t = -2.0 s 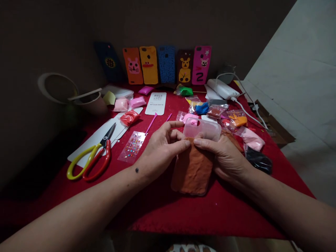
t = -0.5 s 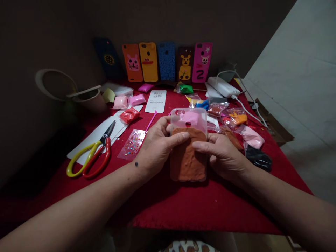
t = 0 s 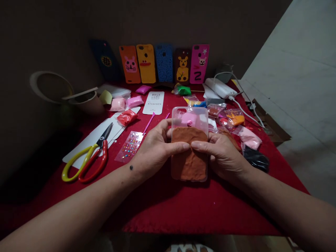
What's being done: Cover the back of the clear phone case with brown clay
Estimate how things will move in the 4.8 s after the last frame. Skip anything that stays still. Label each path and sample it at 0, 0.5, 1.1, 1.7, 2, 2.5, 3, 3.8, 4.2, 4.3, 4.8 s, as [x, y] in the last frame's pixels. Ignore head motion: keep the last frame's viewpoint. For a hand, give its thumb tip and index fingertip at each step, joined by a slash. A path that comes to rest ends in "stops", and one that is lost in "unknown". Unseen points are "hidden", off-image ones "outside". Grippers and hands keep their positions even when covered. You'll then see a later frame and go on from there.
clear phone case with brown clay: [190, 145] [191, 148] [192, 148] [189, 148] [187, 146] [188, 146] [190, 149] [188, 150] [185, 157] [185, 158] [192, 181]
left hand: [194, 146]/[185, 121] [200, 152]/[191, 126] [200, 152]/[189, 127] [198, 148]/[187, 127] [195, 146]/[185, 126] [196, 146]/[186, 126] [198, 151]/[189, 128] [193, 143]/[188, 126] [192, 144]/[185, 128] [192, 144]/[183, 125] [186, 140]/[181, 140]
right hand: [191, 144]/[188, 141] [192, 141]/[190, 141] [198, 132]/[197, 138] [198, 129]/[195, 135] [202, 127]/[197, 131] [198, 131]/[198, 136] [197, 131]/[195, 133] [199, 129]/[198, 133] [195, 135]/[197, 144] [194, 136]/[196, 145] [190, 147]/[193, 159]

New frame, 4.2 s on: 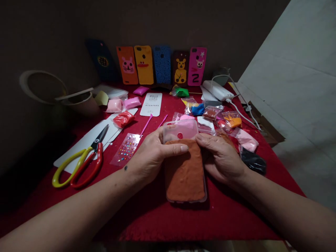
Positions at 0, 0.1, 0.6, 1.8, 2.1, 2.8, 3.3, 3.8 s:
clear phone case with brown clay: [184, 160] [183, 162] [191, 185] [190, 181] [187, 167] [184, 163] [182, 166] [184, 161]
left hand: [190, 147]/[183, 130] [191, 147]/[181, 127] [184, 143]/[179, 143] [186, 145]/[180, 152] [182, 133]/[180, 141] [181, 139]/[177, 126] [183, 139]/[175, 126] [168, 128]/[174, 138]
right hand: [194, 138]/[196, 147] [193, 139]/[195, 148] [188, 151]/[192, 163] [183, 161]/[192, 166] [186, 146]/[189, 153] [191, 140]/[193, 145] [190, 142]/[191, 149] [193, 139]/[193, 145]

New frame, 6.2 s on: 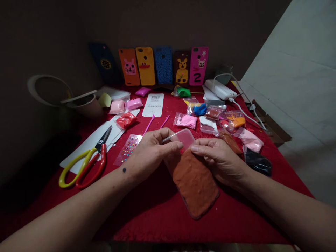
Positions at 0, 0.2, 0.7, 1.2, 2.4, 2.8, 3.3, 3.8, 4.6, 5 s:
clear phone case with brown clay: [190, 172] [190, 171] [189, 170] [188, 168] [188, 168] [190, 172] [188, 170] [184, 154] [186, 160] [187, 160]
left hand: [186, 144]/[178, 149] [186, 143]/[177, 149] [184, 145]/[176, 147] [182, 144]/[175, 146] [179, 141]/[173, 142] [184, 144]/[178, 146] [183, 141]/[175, 143] [180, 131]/[184, 140] [188, 147]/[182, 149] [184, 143]/[180, 148]
right hand: [189, 148]/[193, 153] [188, 148]/[190, 154] [189, 146]/[191, 152] [191, 144]/[193, 151] [190, 149]/[199, 157] [188, 150]/[193, 154] [195, 142]/[197, 152] [197, 138]/[198, 142] [192, 145]/[193, 147] [193, 146]/[193, 146]

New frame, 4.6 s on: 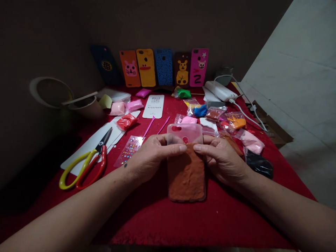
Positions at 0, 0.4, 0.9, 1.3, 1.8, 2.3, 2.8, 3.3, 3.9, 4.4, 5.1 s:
left hand: [188, 149]/[182, 151] [184, 145]/[180, 150] [183, 146]/[177, 152] [179, 145]/[176, 150] [186, 146]/[180, 152] [189, 152]/[181, 155] [189, 152]/[181, 156] [191, 153]/[183, 156] [190, 149]/[182, 156] [190, 146]/[185, 152] [187, 144]/[181, 150]
right hand: [193, 147]/[193, 149] [193, 148]/[194, 148] [194, 146]/[197, 147] [195, 145]/[197, 146] [191, 152]/[193, 153] [191, 151]/[194, 153] [192, 151]/[193, 152] [192, 153]/[189, 151] [196, 145]/[200, 153] [190, 150]/[191, 152] [191, 151]/[195, 156]

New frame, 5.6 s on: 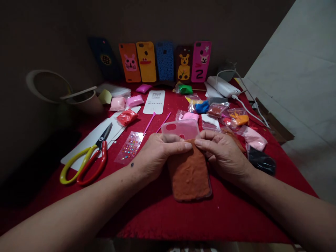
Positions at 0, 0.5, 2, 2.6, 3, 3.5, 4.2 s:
clear phone case with brown clay: [186, 160] [188, 163] [190, 157] [189, 160] [191, 162] [192, 165] [195, 164]
left hand: [194, 146]/[187, 153] [195, 148]/[189, 155] [194, 148]/[187, 149] [199, 157]/[187, 153] [190, 143]/[181, 151] [191, 146]/[185, 152] [189, 141]/[181, 155]
right hand: [193, 141]/[198, 146] [194, 139]/[198, 147] [197, 136]/[201, 144] [192, 146]/[198, 150] stops

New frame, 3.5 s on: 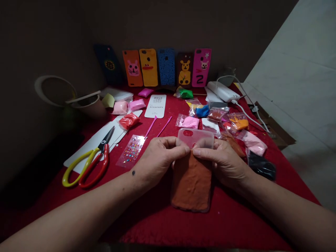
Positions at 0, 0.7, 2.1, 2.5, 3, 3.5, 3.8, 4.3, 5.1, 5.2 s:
clear phone case with brown clay: [193, 169] [196, 168] [198, 168] [195, 160] [195, 153] [196, 144] [192, 140] [195, 141] [195, 146] [195, 146]
left hand: [191, 150]/[186, 156] [190, 145]/[182, 159] [194, 149]/[188, 158] [196, 152]/[191, 154] [196, 153]/[194, 147] [194, 151]/[193, 150] [194, 152]/[197, 143] [201, 161]/[196, 143] [191, 144]/[188, 145] [189, 142]/[187, 145]
right hand: [193, 152]/[196, 154] [195, 150]/[197, 152] [196, 149]/[198, 150] [196, 146]/[193, 147] [193, 152]/[188, 148] [194, 156]/[189, 147] [193, 155]/[187, 146] [195, 146]/[188, 142] [194, 148]/[189, 142] [196, 144]/[190, 142]

